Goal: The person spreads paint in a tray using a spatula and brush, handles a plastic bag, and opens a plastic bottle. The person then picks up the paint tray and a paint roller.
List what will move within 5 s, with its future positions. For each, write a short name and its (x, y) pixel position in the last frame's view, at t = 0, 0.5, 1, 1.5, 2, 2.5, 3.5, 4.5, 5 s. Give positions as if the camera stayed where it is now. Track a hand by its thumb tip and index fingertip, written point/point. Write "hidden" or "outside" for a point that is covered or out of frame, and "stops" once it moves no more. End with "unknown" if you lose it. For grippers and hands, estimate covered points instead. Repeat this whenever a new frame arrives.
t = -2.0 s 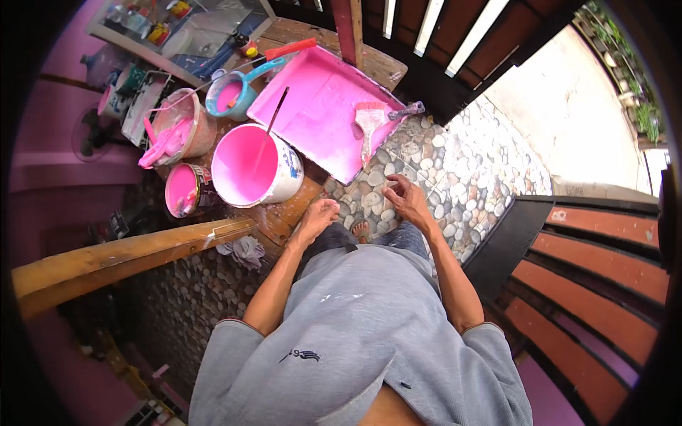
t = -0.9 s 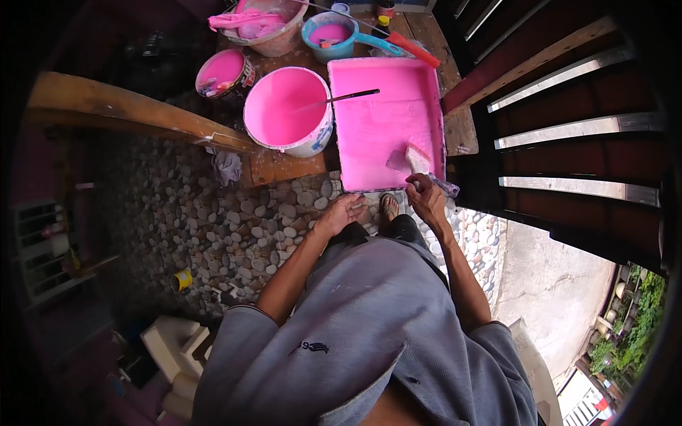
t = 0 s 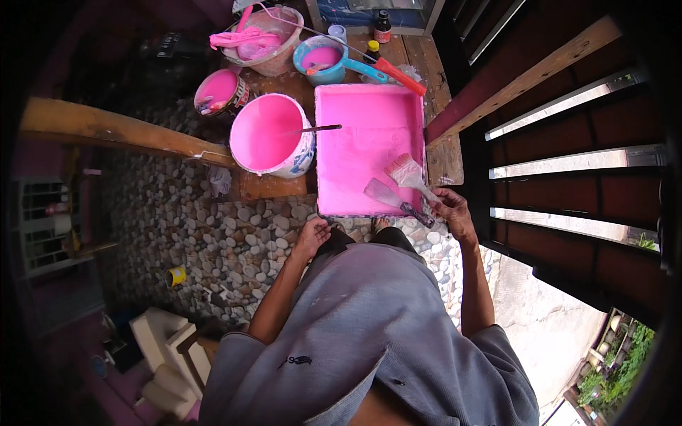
white-handled paintbrush: (411, 178) (354, 188) (329, 200) stops
metal spatula with dark handle: (399, 202) (399, 202) (399, 202) (392, 201) (408, 147) (385, 129) (412, 127) (374, 129) (365, 123)
left hand: (321, 220)/(323, 220) (357, 209)/(363, 214) (326, 223)/(329, 222) (319, 218)/(314, 217) (319, 210)/(324, 211) stops
right hand: (433, 205)/(432, 194) (372, 212)/(371, 203) (417, 220)/(424, 207) (409, 220)/(416, 215) (414, 166)/(417, 164) (389, 140)/(391, 142) (412, 138)/(417, 132) (378, 140)/(377, 139) (368, 138)/(369, 135)

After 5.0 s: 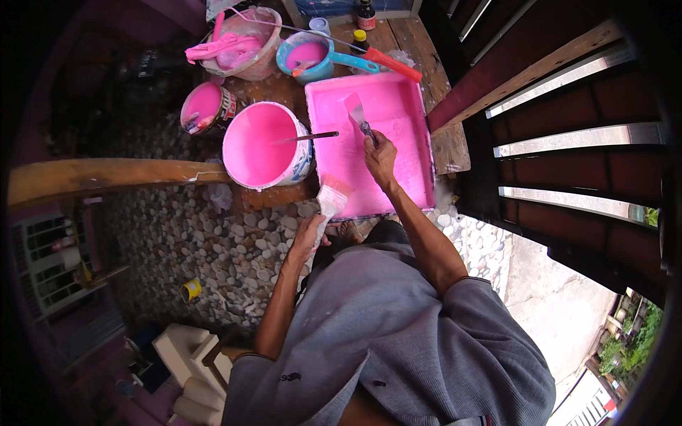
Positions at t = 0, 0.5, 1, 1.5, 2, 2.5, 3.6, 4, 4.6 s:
metal spatula with dark handle: (362, 121) (350, 127) (401, 127) (380, 131) (371, 121) (348, 127) (398, 123) (409, 125) (378, 139)
right hand: (367, 136)/(367, 132) (355, 137)/(354, 134) (403, 141)/(406, 137) (390, 145)/(392, 138) (375, 137)/(378, 133) (358, 140)/(356, 138) (404, 138)/(408, 132) (410, 139)/(413, 132) (384, 154)/(384, 151)

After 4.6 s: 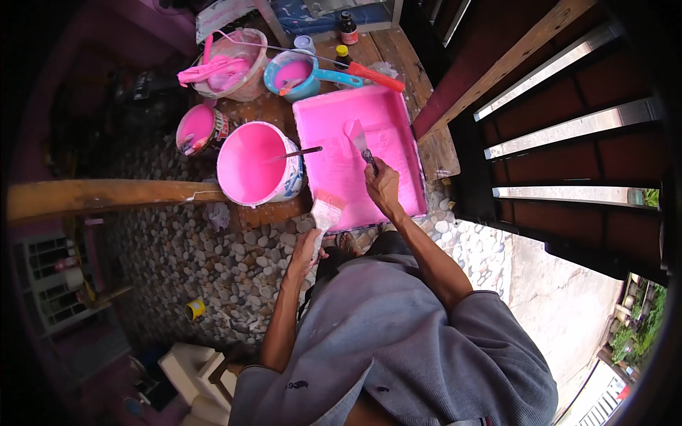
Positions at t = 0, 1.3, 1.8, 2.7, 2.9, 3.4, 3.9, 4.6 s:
metal spatula with dark handle: (364, 151) (385, 154) (359, 165) (393, 155) (399, 150) (351, 154) (380, 164) (383, 172)
left hand: (317, 230)/(326, 233) (318, 230)/(326, 232) (317, 229)/(326, 231) (317, 229)/(325, 233) (317, 229)/(325, 232) (317, 229)/(325, 231) (319, 229)/(327, 232) (286, 257)/(290, 258)
right hand: (371, 164)/(371, 161) (393, 169)/(390, 173) (368, 176)/(367, 178) (403, 167)/(404, 164) (402, 161)/(402, 162) (357, 168)/(358, 164) (385, 185)/(393, 175) (388, 200)/(398, 190)

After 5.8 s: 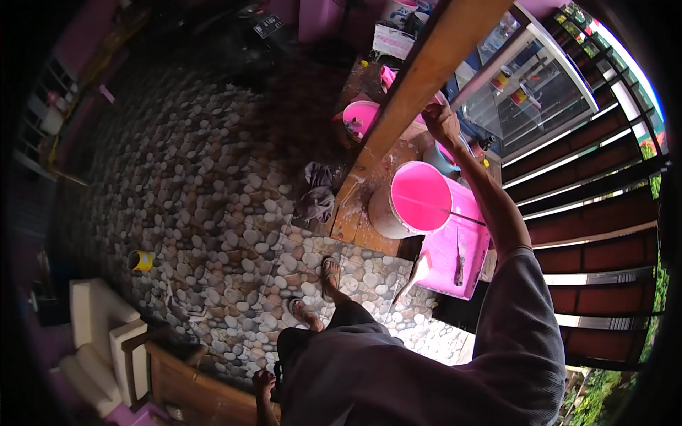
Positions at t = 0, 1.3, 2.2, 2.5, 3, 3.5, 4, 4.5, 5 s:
pink plastic bag: (390, 79) (418, 88) (412, 69) (404, 68) (429, 68) (468, 69) (559, 265) (519, 321) (507, 297)
left hand: (266, 371)/(266, 373) (284, 376)/(281, 375) (272, 351)/(270, 348) (274, 351)/(272, 345) (275, 342)/(271, 337) (302, 304)/(302, 294) (476, 298)/(472, 233) (482, 329)/(493, 317) (498, 299)/(503, 301)
right hand: (426, 109)/(428, 107) (432, 69)/(433, 69) (445, 44)/(445, 45) (438, 38)/(439, 39) (453, 25)/(455, 21) (535, 40)/(523, 31) (632, 254)/(629, 232) (573, 318)/(571, 305) (551, 257)/(544, 247)

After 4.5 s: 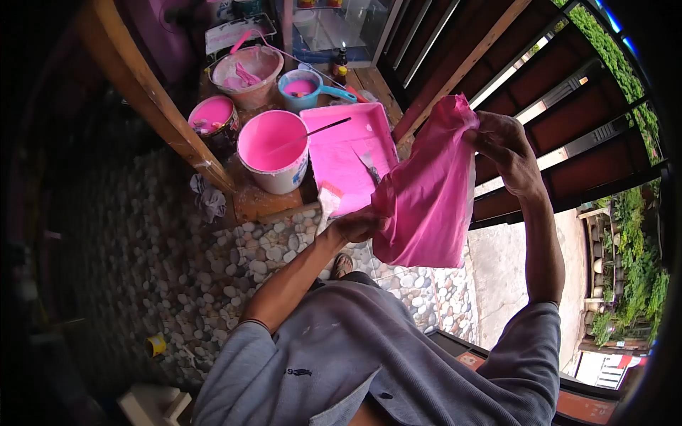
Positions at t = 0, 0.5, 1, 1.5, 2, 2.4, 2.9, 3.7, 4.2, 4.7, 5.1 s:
pink plastic bag: (428, 190) (420, 170) (400, 158) (384, 140) (386, 138) (382, 137) (382, 137) (393, 117) (381, 76) (316, 19) (252, 25)
left hand: (379, 222)/(399, 203) (399, 182)/(417, 181) (392, 175)/(403, 170) (388, 142)/(401, 140) (393, 128)/(405, 131) (405, 141)/(403, 146) (404, 159)/(390, 155) (397, 154)/(364, 140) (350, 191)/(351, 192) (276, 295)/(278, 298) (305, 348)/(305, 352)
right hand: (465, 136)/(453, 124) (413, 100)/(410, 98) (389, 97)/(384, 99) (366, 122)/(364, 115) (369, 125)/(369, 123) (365, 111)/(364, 114) (374, 107)/(374, 106) (399, 96)/(401, 93) (401, 62)/(402, 61) outside outside

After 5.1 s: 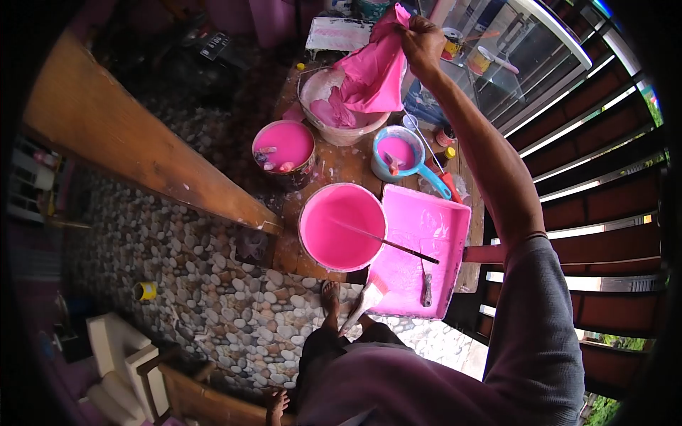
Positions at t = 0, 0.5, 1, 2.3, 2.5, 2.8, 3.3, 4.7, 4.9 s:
metal spatula with dark handle: (425, 280) (425, 280) (425, 280) (431, 278) (433, 275) (434, 278) (450, 278) (435, 245) (423, 244)
pink plastic bag: (376, 67) (349, 87) (338, 106) (347, 119) stops
left hand: (285, 390)/(283, 391) (295, 385)/(295, 385) (292, 378)/(292, 378) (344, 328)/(337, 320) (361, 317)/(354, 312) (360, 317)/(358, 315) (368, 305)/(366, 303) (369, 300)/(370, 307) (369, 300)/(370, 307)
right hand: (395, 25)/(404, 32) (351, 54)/(361, 55) (351, 108)/(352, 99) (424, 297)/(434, 291) (430, 294)/(438, 288) (432, 294)/(441, 289) (447, 295)/(454, 283) (435, 261)/(438, 249) (427, 259)/(431, 246)

